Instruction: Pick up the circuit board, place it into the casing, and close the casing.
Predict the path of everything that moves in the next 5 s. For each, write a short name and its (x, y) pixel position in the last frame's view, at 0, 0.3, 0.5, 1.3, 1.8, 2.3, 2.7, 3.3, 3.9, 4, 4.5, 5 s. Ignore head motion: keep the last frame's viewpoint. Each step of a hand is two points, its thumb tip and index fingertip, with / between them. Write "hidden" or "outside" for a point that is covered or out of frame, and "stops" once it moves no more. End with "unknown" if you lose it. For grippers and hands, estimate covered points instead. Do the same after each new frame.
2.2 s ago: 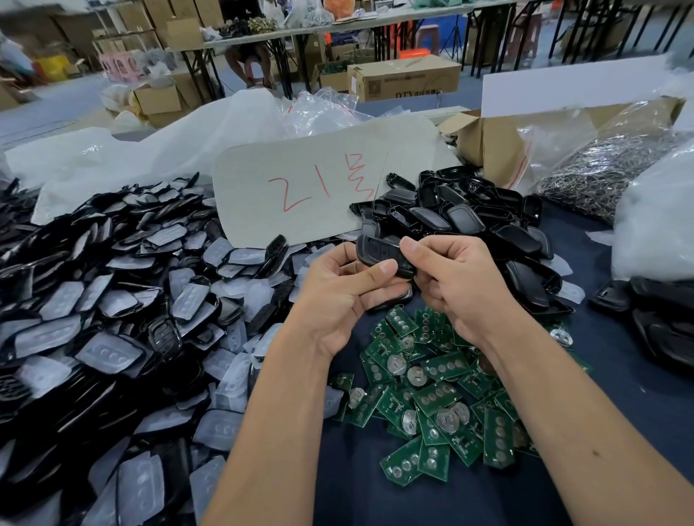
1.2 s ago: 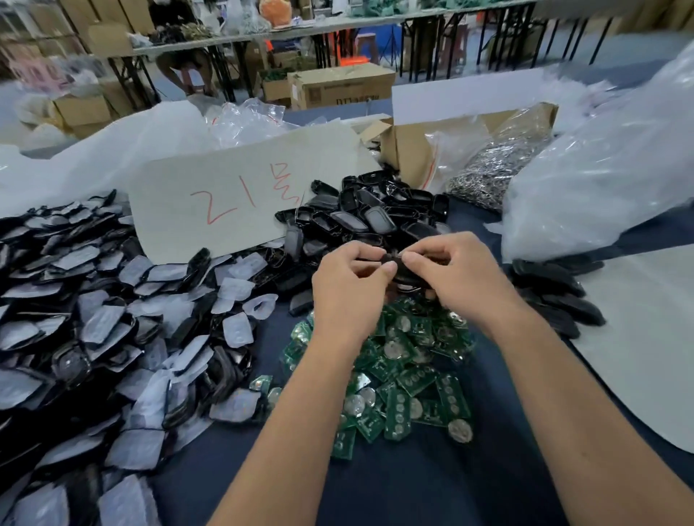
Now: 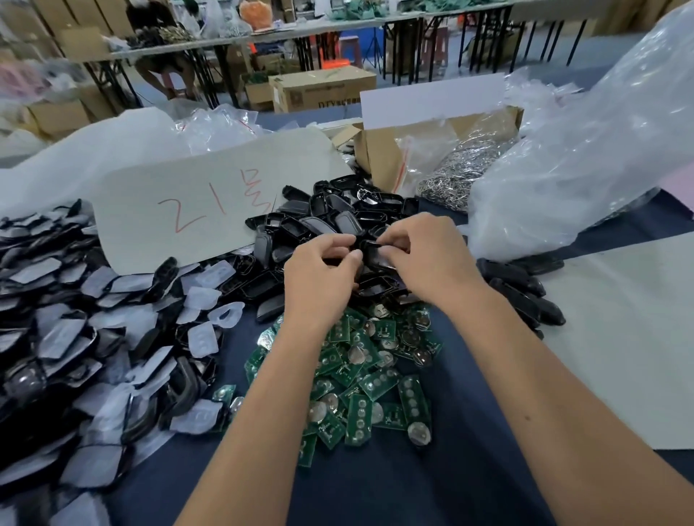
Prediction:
black key fob casing half: (367, 252) (299, 267) (212, 275) (231, 268) (261, 263) (269, 270) (272, 270) (273, 267) (267, 271) (270, 272) (258, 253) (45, 283)
green circuit board: hidden hidden hidden (277, 296) (282, 255) (282, 263) (280, 266) (282, 267) (269, 275) (270, 273) (259, 256) (50, 284)
left hand: (352, 253)/(358, 241) (280, 259)/(284, 260) (196, 269)/(210, 265) (232, 271)/(220, 260) (247, 275)/(252, 252) (266, 274)/(271, 261) (264, 271)/(272, 261) (275, 270)/(270, 265) (267, 278)/(261, 267) (267, 278)/(263, 267) (260, 260)/(258, 262) (40, 285)/(36, 286)
right hand: (380, 248)/(375, 245) (307, 260)/(321, 256) (278, 345)/(272, 309) (263, 316)/(270, 315) (283, 254)/(288, 258) (290, 256)/(293, 251) (287, 255)/(292, 254) (285, 258)/(298, 261) (274, 265)/(302, 251) (275, 270)/(283, 261) (269, 257)/(274, 253) (145, 328)/(141, 325)

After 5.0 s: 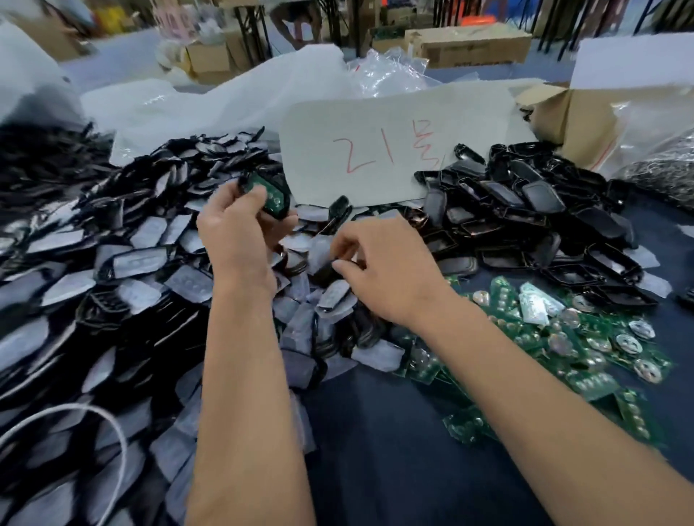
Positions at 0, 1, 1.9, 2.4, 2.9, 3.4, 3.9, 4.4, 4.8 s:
black key fob casing half: (267, 194) (366, 182) (440, 232) (483, 260) (484, 256) (467, 243) (459, 218) (453, 217) (467, 249)
green circuit board: (270, 196) (364, 183) (438, 232) (480, 259) (485, 255) (472, 236) (461, 218) (454, 218) (467, 247)
black key fob cover with grey button pad: hidden (409, 221) (527, 238) (505, 224) (512, 216) (498, 219) (505, 221) (500, 221) (500, 218)
left hand: (260, 195)/(263, 195) (357, 182)/(370, 167) (501, 256)/(491, 258) (492, 233)/(493, 241) (495, 227)/(501, 238) (486, 241)/(477, 246) (455, 226)/(446, 194) (445, 226)/(447, 192) (469, 226)/(476, 236)
right hand: (337, 257)/(333, 254) (409, 226)/(410, 218) (521, 235)/(521, 214) (526, 226)/(515, 206) (529, 221)/(518, 204) (490, 216)/(495, 216) (529, 208)/(502, 207) (523, 215)/(499, 202) (518, 220)/(492, 200)

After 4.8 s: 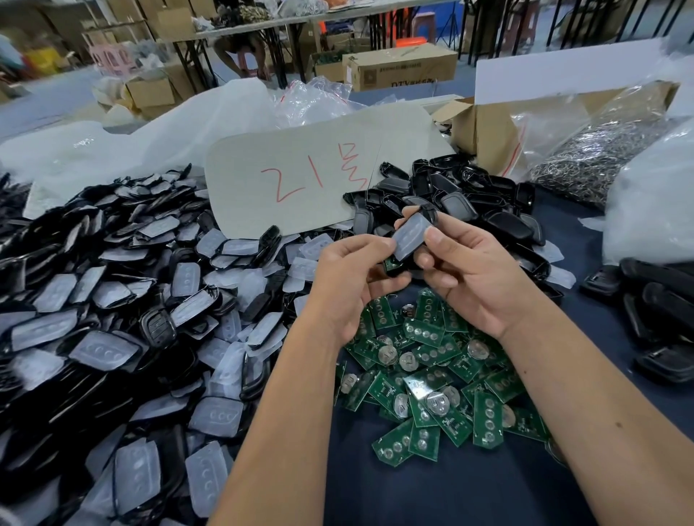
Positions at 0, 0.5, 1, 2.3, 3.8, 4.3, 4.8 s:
black key fob casing half: (390, 266) (387, 269) (391, 273) (380, 258) (405, 252) (410, 255) (411, 250)
black key fob cover with grey button pad: (411, 234) (409, 241) (411, 248) (417, 224) (417, 237) (416, 248) (416, 245)
left hand: (388, 244)/(398, 252) (394, 246)/(397, 257) (400, 246)/(396, 265) (375, 235)/(389, 246) (411, 264)/(417, 241) (403, 264)/(413, 243) (402, 255)/(399, 247)
right hand: (426, 235)/(403, 218) (417, 234)/(411, 222) (421, 233)/(423, 231) (424, 227)/(411, 211) (402, 238)/(419, 246) (418, 237)/(408, 228) (422, 234)/(414, 232)

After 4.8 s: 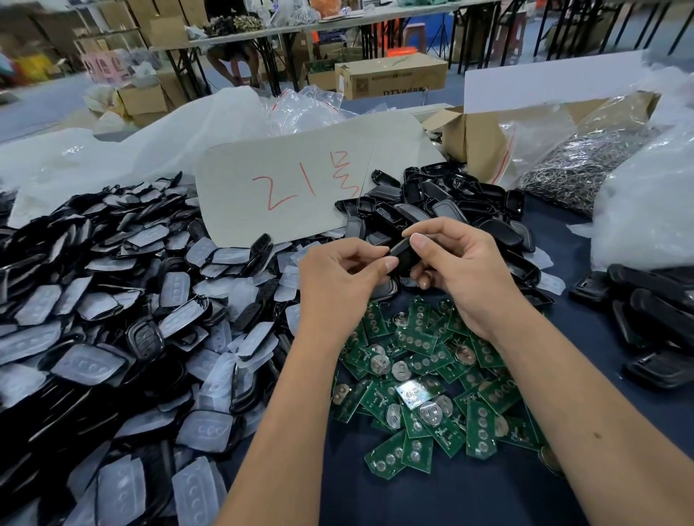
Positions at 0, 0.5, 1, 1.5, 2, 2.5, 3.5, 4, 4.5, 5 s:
black key fob casing half: (402, 258) (404, 251) (403, 267) (375, 247) (378, 257) (426, 256) hidden hidden hidden hidden
black key fob cover with grey button pad: (407, 253) (405, 247) (403, 263) (374, 244) (378, 255) (426, 254) hidden hidden hidden hidden
black key fob casing half: hidden hidden hidden hidden hidden hidden hidden (447, 244) (431, 258) (415, 262)
left hand: (394, 263)/(390, 255) (393, 266)/(388, 253) (391, 287)/(385, 261) (391, 267)/(373, 253) (392, 280)/(378, 242) (431, 265)/(400, 249) (555, 273)/(534, 273) (446, 245)/(432, 269) (413, 253)/(427, 252) (391, 267)/(410, 263)
right hand: (413, 241)/(405, 240) (415, 253)/(403, 238) (391, 279)/(391, 263) (398, 248)/(392, 256) (401, 247)/(406, 267) (438, 242)/(456, 268) (612, 235)/(617, 239) (520, 305)/(535, 298) (543, 323)/(539, 298) (465, 257)/(449, 241)

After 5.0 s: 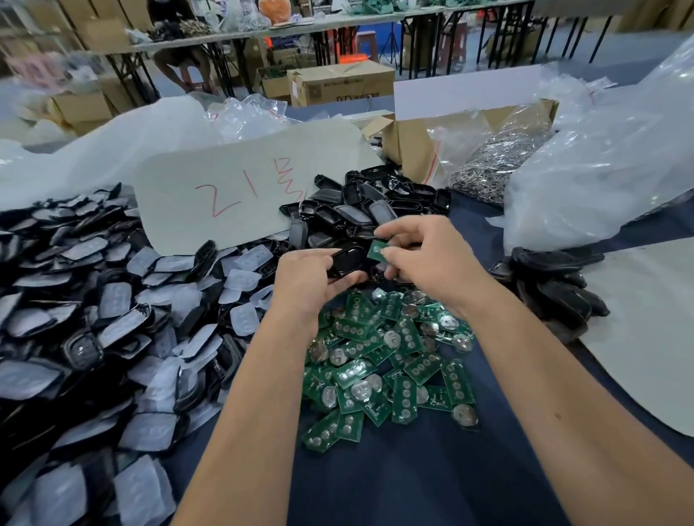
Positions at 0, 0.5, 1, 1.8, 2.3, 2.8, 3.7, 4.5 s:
black key fob casing half: (348, 259) (309, 271) (308, 274) (314, 274) (299, 261) (104, 252) hidden (310, 286)
green circuit board: (378, 251) (316, 262) (312, 268) (318, 268) (300, 264) (111, 257) hidden (311, 284)
black key fob cover with grey button pad: hidden hidden hidden hidden hidden hidden (313, 285) (327, 247)
left hand: (327, 265)/(343, 261) (291, 269)/(311, 263) (293, 272)/(314, 266) (309, 273)/(320, 262) (295, 272)/(296, 258) (98, 247)/(91, 236) (278, 276)/(302, 273) (319, 262)/(326, 270)
right hand: (391, 252)/(376, 238) (319, 254)/(327, 252) (318, 257)/(324, 255) (312, 263)/(325, 262) (315, 261)/(316, 251) (165, 297)/(160, 282) (317, 273)/(303, 276) (330, 247)/(335, 231)

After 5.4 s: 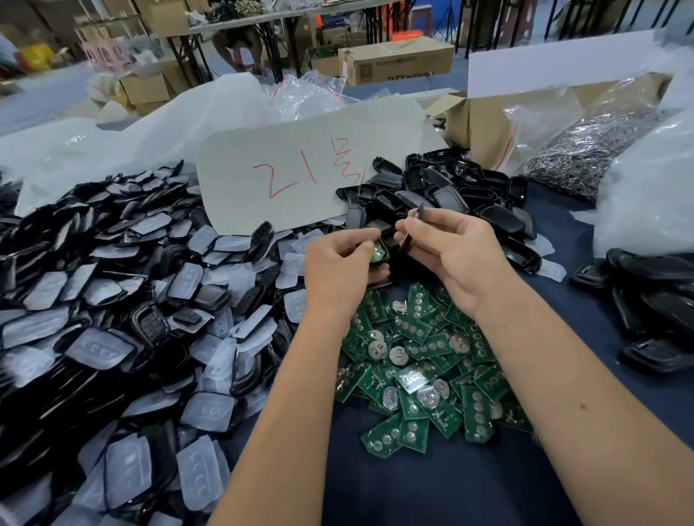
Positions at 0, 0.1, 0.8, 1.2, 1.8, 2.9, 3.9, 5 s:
black key fob casing half: (376, 253) (370, 248) (372, 243) (380, 245) (394, 248) (373, 239) (388, 233) (378, 242)
black key fob cover with grey button pad: (412, 228) (407, 230) (397, 243) (403, 224) (401, 243) (373, 235) (388, 230) (378, 238)
left hand: (368, 244)/(380, 233) (368, 250)/(371, 225) (374, 241)/(359, 237) (400, 247)/(406, 237) (389, 263)/(391, 239) (394, 259)/(375, 233) (375, 240)/(378, 212) (375, 258)/(358, 229)
right hand: (405, 226)/(405, 218) (404, 225)/(403, 220) (398, 234)/(395, 230) (394, 231)/(404, 229) (404, 245)/(392, 225) (395, 230)/(391, 241) (403, 223)/(400, 238) (394, 248)/(399, 245)

